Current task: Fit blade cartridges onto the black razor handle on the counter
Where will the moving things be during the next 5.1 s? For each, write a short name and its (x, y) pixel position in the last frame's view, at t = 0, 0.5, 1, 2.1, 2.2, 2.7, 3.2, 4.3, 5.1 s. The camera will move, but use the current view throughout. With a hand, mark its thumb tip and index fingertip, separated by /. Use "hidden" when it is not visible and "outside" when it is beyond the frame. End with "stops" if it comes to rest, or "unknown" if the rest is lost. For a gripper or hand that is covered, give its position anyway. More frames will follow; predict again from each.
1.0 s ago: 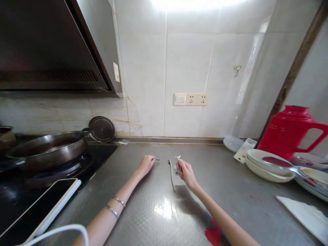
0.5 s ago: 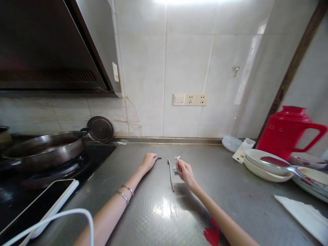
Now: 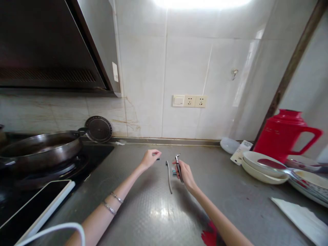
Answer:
black and silver razor handle: (179, 167) (174, 163) (167, 159) (163, 153) (163, 152) (161, 149) (163, 152) (164, 154) (163, 156)
white toothbrush: (169, 177) (169, 177) (169, 177) (169, 173) (169, 172) (188, 133) (187, 139) (180, 140) (181, 143)
left hand: (161, 153)/(162, 155) (171, 170)/(172, 164) (172, 165)/(172, 164) (168, 158)/(168, 156) (167, 157)/(168, 156) (165, 155)/(165, 154) (167, 157)/(167, 157) (169, 158)/(167, 159) (167, 161)/(166, 162)
right hand: (179, 159)/(173, 164) (174, 161)/(173, 158) (179, 158)/(177, 161) (170, 176)/(171, 180) (171, 174)/(172, 178) (190, 138)/(187, 141) (197, 144)/(190, 140) (189, 143)/(182, 141) (186, 147)/(181, 144)

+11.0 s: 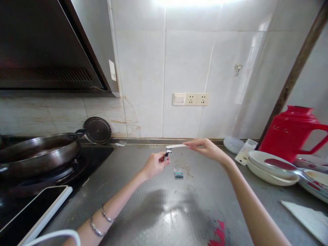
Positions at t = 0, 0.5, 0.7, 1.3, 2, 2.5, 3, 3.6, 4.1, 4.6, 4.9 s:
black and silver razor handle: (166, 157) (166, 158) (167, 158) (166, 158) (165, 157) (166, 157) (166, 159) (166, 157) (165, 155) (155, 151) (157, 151)
white toothbrush: (182, 146) (181, 148) (183, 146) (183, 147) (183, 146) (186, 146) (182, 147) (182, 145) (176, 137) (175, 154) (173, 161)
left hand: (170, 162)/(169, 162) (169, 163)/(169, 163) (170, 164)/(170, 163) (170, 162)/(170, 163) (171, 162)/(169, 162) (172, 162)/(170, 162) (172, 162)/(170, 162) (171, 162)/(170, 163) (170, 158)/(167, 160) (160, 152)/(158, 157) (158, 152)/(159, 158)
right hand: (189, 148)/(183, 145) (189, 149)/(182, 146) (189, 148)/(182, 146) (190, 148)/(184, 146) (191, 148)/(184, 146) (191, 148)/(184, 146) (189, 148)/(182, 146) (189, 146)/(183, 144) (178, 143)/(175, 140) (176, 156)/(173, 157) (174, 163)/(170, 160)

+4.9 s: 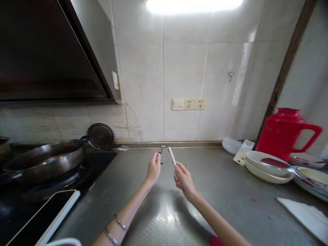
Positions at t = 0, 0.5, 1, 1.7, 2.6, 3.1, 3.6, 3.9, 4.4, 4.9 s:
black and silver razor handle: (159, 154) (162, 156) (162, 155) (160, 154) (165, 153) stops
white toothbrush: (175, 163) (175, 158) (176, 158) (172, 161) (176, 153) (171, 160) (176, 154) (176, 157) (175, 156) (171, 161)
left hand: (160, 155)/(161, 161) (165, 155)/(164, 159) (165, 156)/(163, 161) (164, 154)/(162, 159) (168, 153)/(166, 159) stops
right hand: (175, 164)/(172, 163) (176, 160)/(174, 153) (176, 161)/(174, 155) (174, 164)/(173, 155) (177, 165)/(176, 154) (175, 168)/(174, 156) (176, 163)/(177, 153) (176, 164)/(176, 155) (176, 165)/(176, 155) (174, 170)/(175, 158)

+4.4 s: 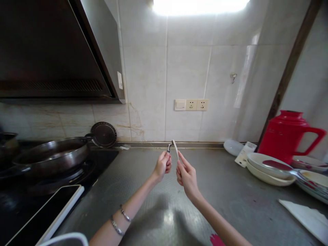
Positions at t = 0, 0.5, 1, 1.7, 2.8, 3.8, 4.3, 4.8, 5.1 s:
white toothbrush: (177, 154) (173, 160) (181, 155) (177, 162) (177, 159) (181, 153) (185, 138) (184, 145) (182, 148)
right hand: (178, 163)/(179, 154) (176, 168)/(177, 157) (181, 167)/(183, 156) (179, 166)/(179, 158) (178, 164)/(179, 156) (179, 161)/(182, 152) (188, 143)/(182, 141) (184, 147)/(188, 154) (183, 149)/(190, 157)

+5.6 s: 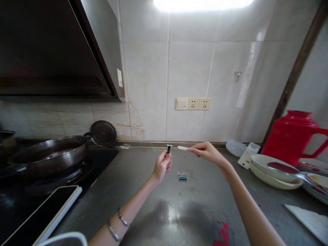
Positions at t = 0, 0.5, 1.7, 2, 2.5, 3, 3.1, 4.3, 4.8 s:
white toothbrush: (189, 149) (185, 148) (183, 147) (184, 146) (183, 150) (181, 145) (179, 144) (179, 148) (177, 147)
right hand: (188, 149)/(189, 156) (186, 149)/(186, 155) (185, 149)/(187, 156) (185, 149)/(187, 156) (185, 152)/(189, 159) (185, 147)/(180, 142) (184, 149)/(178, 141) (185, 156)/(177, 147) (183, 156)/(176, 147)

